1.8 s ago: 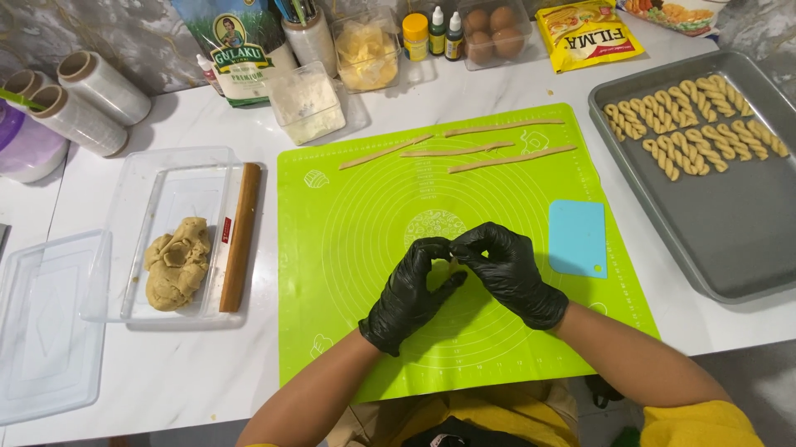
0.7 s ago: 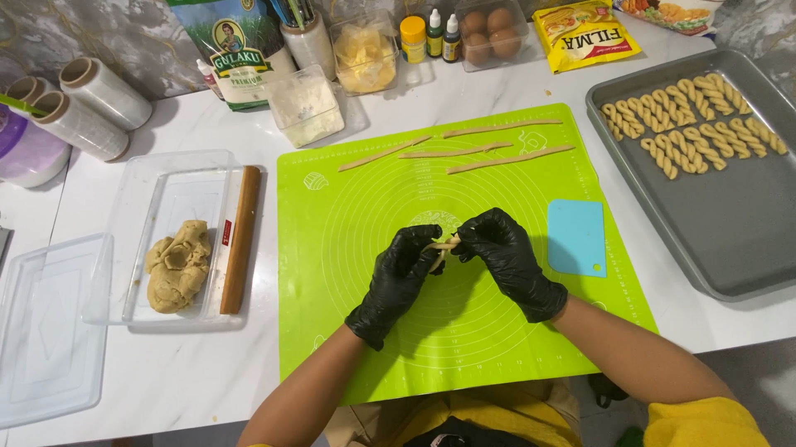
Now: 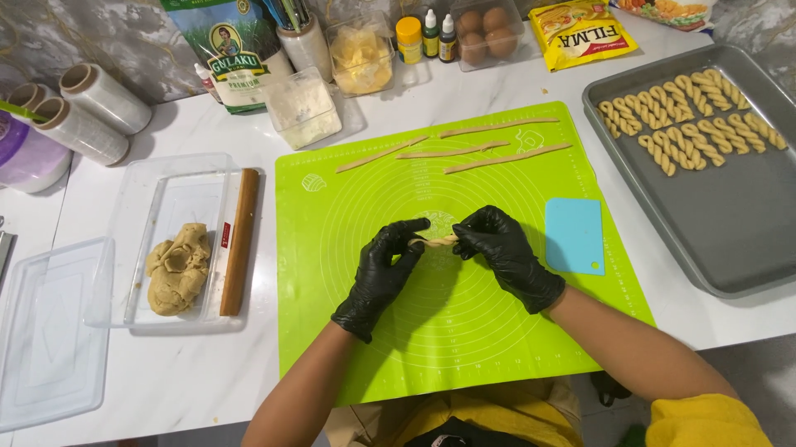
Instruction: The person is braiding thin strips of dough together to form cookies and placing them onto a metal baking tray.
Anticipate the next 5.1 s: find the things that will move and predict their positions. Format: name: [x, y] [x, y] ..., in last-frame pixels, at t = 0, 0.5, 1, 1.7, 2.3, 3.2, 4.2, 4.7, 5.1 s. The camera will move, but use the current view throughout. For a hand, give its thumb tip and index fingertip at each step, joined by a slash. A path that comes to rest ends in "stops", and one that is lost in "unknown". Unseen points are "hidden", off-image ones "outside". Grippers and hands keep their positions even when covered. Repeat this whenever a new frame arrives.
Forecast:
blue plastic dough scraper: [573, 236] [573, 236] [573, 236] [573, 236] [573, 236] [563, 231] [531, 253] [431, 211] [419, 209]
left hand: [421, 242]/[423, 224] [420, 257]/[425, 239] [419, 260]/[426, 241] [414, 251]/[411, 245] [403, 246]/[416, 232] [414, 255]/[429, 230] [414, 256]/[426, 230] stops
right hand: [455, 229]/[461, 226] [444, 235]/[456, 233] [449, 235]/[458, 232] [451, 240]/[441, 230] [449, 241]/[438, 232] [526, 244]/[572, 189] [511, 264]/[533, 229] [438, 236]/[429, 175] [419, 246]/[417, 179]

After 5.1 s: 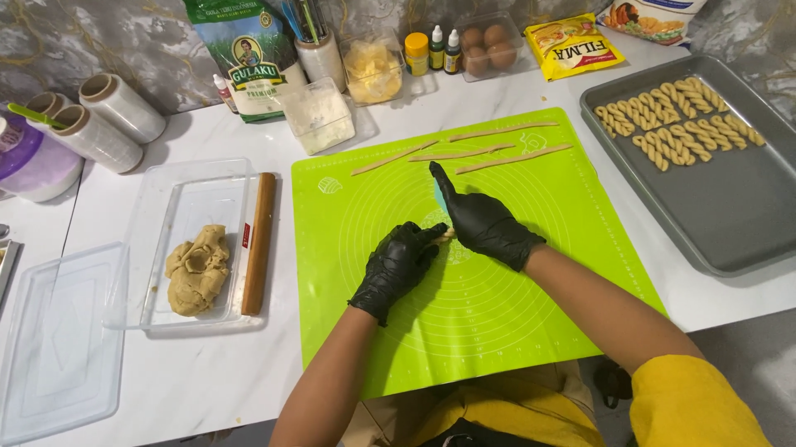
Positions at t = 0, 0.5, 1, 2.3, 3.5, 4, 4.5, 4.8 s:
twisted dough strip: [444, 236] [448, 235] [436, 242] [621, 145] [634, 150] [638, 159] stops
blue plastic dough scraper: [442, 202] [539, 230] [548, 237] [548, 237] [548, 237] [543, 245] [580, 227] [583, 225]
left hand: [435, 250]/[442, 228] [430, 243]/[434, 225] [431, 251]/[436, 237] [418, 227]/[412, 202] [421, 228]/[419, 203] [462, 257]/[465, 219] [460, 241]/[469, 227] [282, 217]/[291, 208]
right hand: [442, 238]/[439, 174] [532, 240]/[541, 185] [448, 242]/[432, 228] [633, 174]/[607, 154] [643, 157]/[641, 131] [511, 245]/[511, 200] [549, 219]/[558, 192] [554, 219]/[558, 182]

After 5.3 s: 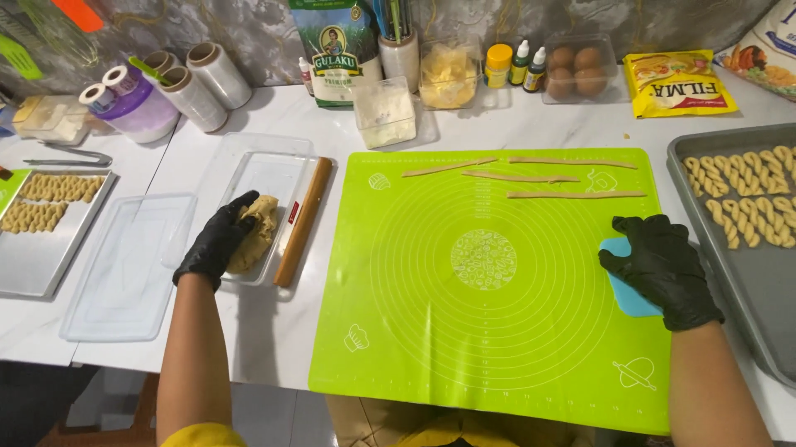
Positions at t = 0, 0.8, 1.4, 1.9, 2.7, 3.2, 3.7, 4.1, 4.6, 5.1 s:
long thin dough strip: [576, 195] [576, 195] [568, 193] [578, 193] [485, 265] stops
left hand: [253, 217]/[253, 194] [254, 210]/[235, 178] [507, 197]/[514, 177] [546, 183]/[543, 174] [445, 261]/[438, 254] [431, 263]/[440, 251] [438, 263]/[445, 252] [447, 264]/[456, 252] [459, 266]/[462, 254] [466, 265]/[467, 253]
right hand: [603, 260]/[618, 221] [628, 217]/[653, 186] [624, 196]/[633, 176] [623, 192]/[627, 180] [539, 267]/[534, 259] [548, 271]/[544, 257] [537, 271]/[537, 260] [530, 268]/[530, 260] [523, 269]/[526, 262] [513, 267]/[515, 260]

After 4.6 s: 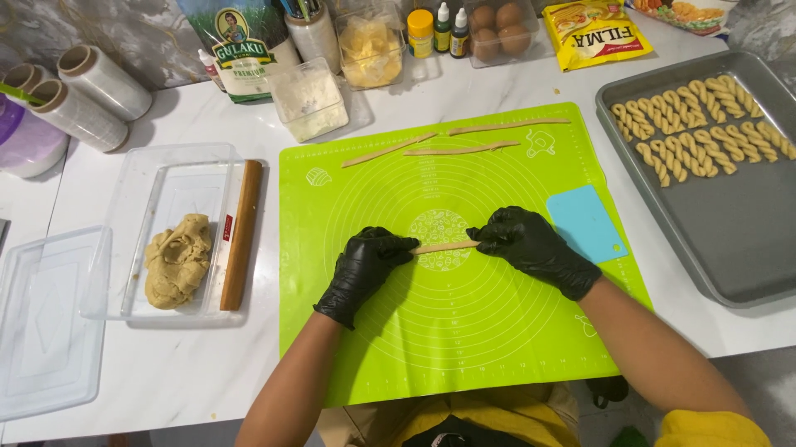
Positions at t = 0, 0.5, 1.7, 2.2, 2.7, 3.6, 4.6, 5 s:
left hand: [414, 257]/[415, 244] [420, 255]/[419, 242] [446, 253]/[442, 238] [444, 254]/[442, 239] [397, 263]/[404, 246] [405, 256]/[416, 239] [442, 271]/[445, 235] [450, 255]/[448, 243]
right hand: [477, 247]/[478, 240] [467, 247]/[468, 239] [448, 248]/[450, 241] [445, 249]/[444, 241] [481, 250]/[475, 238] [472, 246]/[467, 237] [453, 252]/[453, 236] [461, 238]/[451, 238]

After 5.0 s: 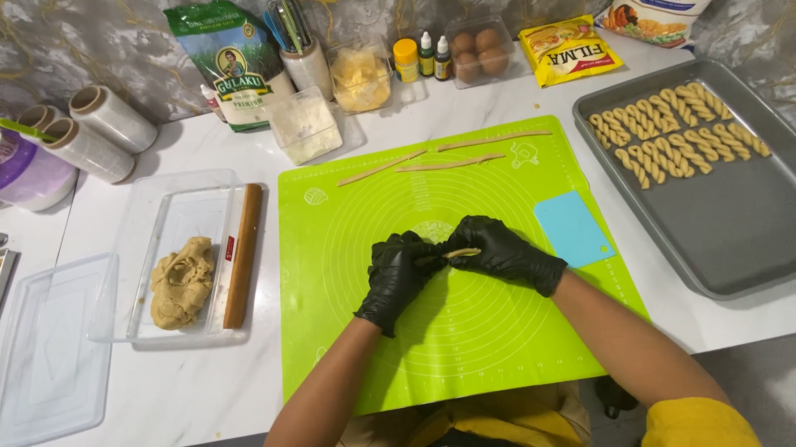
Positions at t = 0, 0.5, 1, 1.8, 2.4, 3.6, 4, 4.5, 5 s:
long thin dough strip: [450, 255] [427, 260] [434, 257] [429, 259] [429, 259] hidden hidden hidden hidden
left hand: [443, 265]/[442, 254] [406, 268]/[409, 248] [430, 265]/[428, 249] [406, 269]/[412, 249] [393, 268]/[393, 258] [441, 295]/[435, 250] [443, 281]/[435, 243] [436, 288]/[428, 255] [432, 265]/[429, 225]
right hand: [451, 246]/[443, 247] [449, 261]/[444, 250] [438, 264]/[437, 250] [450, 263]/[442, 247] [465, 255]/[460, 249] [442, 298]/[430, 256] [441, 289]/[428, 245] [441, 284]/[427, 244] [437, 270]/[425, 228]

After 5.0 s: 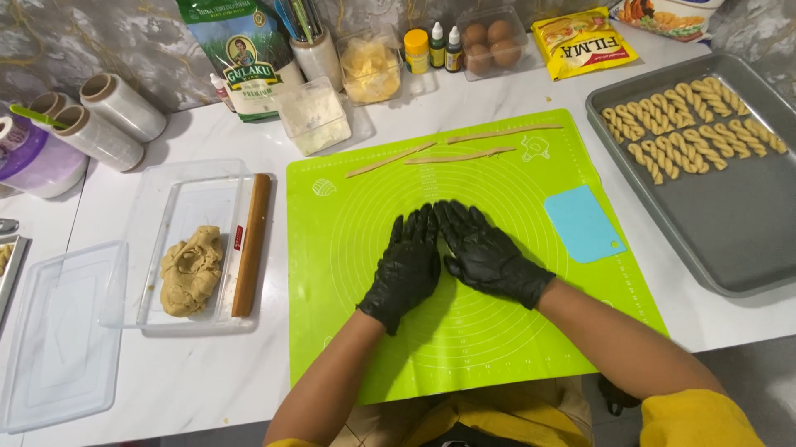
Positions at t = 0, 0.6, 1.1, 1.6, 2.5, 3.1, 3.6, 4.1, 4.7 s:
left hand: [440, 257]/[437, 218] [427, 251]/[421, 211] [430, 252]/[428, 220] [440, 259]/[432, 235] [445, 260]/[446, 225] [432, 254]/[424, 212] [438, 255]/[433, 218] [429, 255]/[427, 218] [398, 245]/[420, 221]
right hand: [445, 263]/[433, 220] [457, 245]/[450, 202] [450, 248]/[445, 220] [453, 255]/[451, 228] [449, 266]/[443, 226] [450, 251]/[453, 209] [449, 256]/[448, 225] [456, 257]/[461, 218] [465, 278]/[469, 236]

